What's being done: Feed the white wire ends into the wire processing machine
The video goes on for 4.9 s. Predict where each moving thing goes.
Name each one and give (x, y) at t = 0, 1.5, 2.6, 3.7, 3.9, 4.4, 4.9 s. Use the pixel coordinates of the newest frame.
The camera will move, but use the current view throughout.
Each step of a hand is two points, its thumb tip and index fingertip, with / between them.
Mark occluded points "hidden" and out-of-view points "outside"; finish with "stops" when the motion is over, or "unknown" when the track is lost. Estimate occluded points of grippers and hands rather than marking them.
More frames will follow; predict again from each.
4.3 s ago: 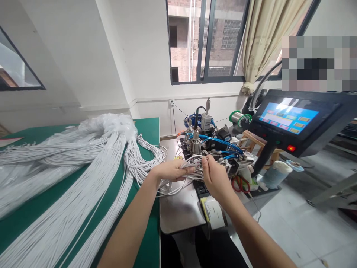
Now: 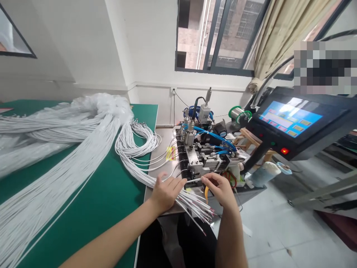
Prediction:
single white wire: (193, 181) (192, 179) (184, 170) hidden hidden hidden hidden
right hand: (203, 179)/(203, 182) (200, 178)/(201, 183) (208, 192)/(206, 194) (204, 183)/(199, 184) (203, 181)/(201, 182) (200, 178)/(201, 184) (199, 178)/(201, 184)

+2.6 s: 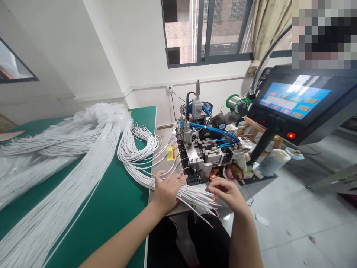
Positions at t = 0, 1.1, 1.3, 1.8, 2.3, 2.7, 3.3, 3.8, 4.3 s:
left hand: (181, 184)/(187, 177) (180, 187)/(189, 183) (181, 187)/(189, 182) (182, 187)/(188, 178) (180, 188)/(187, 179) (179, 189)/(186, 180) (184, 186)/(184, 183) (184, 187)/(189, 179) (185, 188)/(187, 186)
right hand: (211, 188)/(210, 190) (206, 180)/(202, 181) (205, 177)/(204, 179) (202, 175)/(204, 180) (202, 175)/(204, 181) (204, 176)/(207, 182) (210, 192)/(208, 190) (211, 180)/(207, 178) (207, 175)/(203, 175)

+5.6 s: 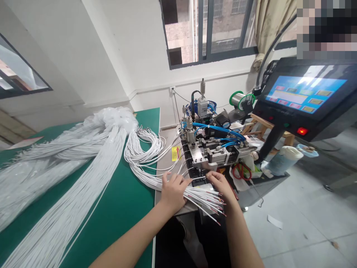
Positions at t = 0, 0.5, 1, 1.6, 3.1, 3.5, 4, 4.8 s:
single white wire: (199, 178) (191, 171) (191, 171) hidden hidden hidden hidden hidden
single white wire: hidden hidden hidden (203, 182) (202, 181) (202, 179) (199, 177) (198, 176)
right hand: (206, 174)/(210, 181) (212, 174)/(215, 181) (211, 185)/(212, 190) (211, 183)/(210, 185) (214, 175)/(211, 177) (211, 177)/(210, 177) (207, 174)/(209, 179) (212, 173)/(214, 182)

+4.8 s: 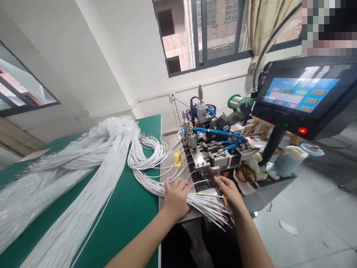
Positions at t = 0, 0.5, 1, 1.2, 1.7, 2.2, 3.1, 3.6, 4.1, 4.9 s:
single white wire: hidden hidden (207, 187) (207, 186) (206, 185) (204, 183) (202, 183) (191, 175) hidden hidden
single white wire: hidden hidden hidden hidden hidden hidden hidden hidden (202, 192) (203, 184)
left hand: (187, 193)/(194, 185) (190, 190)/(195, 184) (194, 195)/(199, 186) (194, 196)/(200, 188) (194, 197)/(199, 187) (195, 197)/(199, 186) (188, 195)/(195, 186) (192, 192)/(196, 183) stops
right hand: (215, 177)/(218, 186) (217, 186)/(218, 190) (217, 186)/(216, 187) (218, 183)/(216, 185) (217, 181)/(214, 184) (213, 182)/(212, 182) (210, 179)/(215, 186) (216, 184)/(219, 190) (211, 193)/(209, 194) (210, 180)/(210, 185)

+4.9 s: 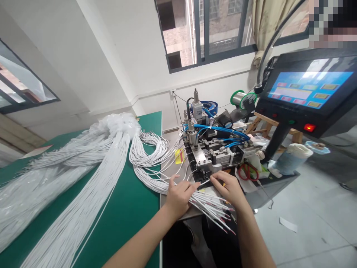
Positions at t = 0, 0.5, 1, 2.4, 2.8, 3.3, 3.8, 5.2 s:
single white wire: (205, 182) (204, 179) (204, 180) (192, 173) hidden hidden hidden hidden
right hand: (212, 178)/(212, 183) (213, 177)/(215, 183) (212, 177)/(216, 183) (214, 194)/(211, 194) (214, 191)/(212, 191) (216, 178)/(214, 178) (217, 177)/(212, 182) (211, 176)/(214, 183)

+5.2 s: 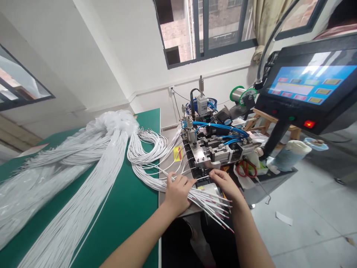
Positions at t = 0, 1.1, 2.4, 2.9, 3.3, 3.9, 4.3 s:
left hand: (189, 191)/(196, 181) (187, 191)/(195, 182) (191, 186)/(193, 188) (188, 188)/(192, 185) (189, 188)/(195, 181) stops

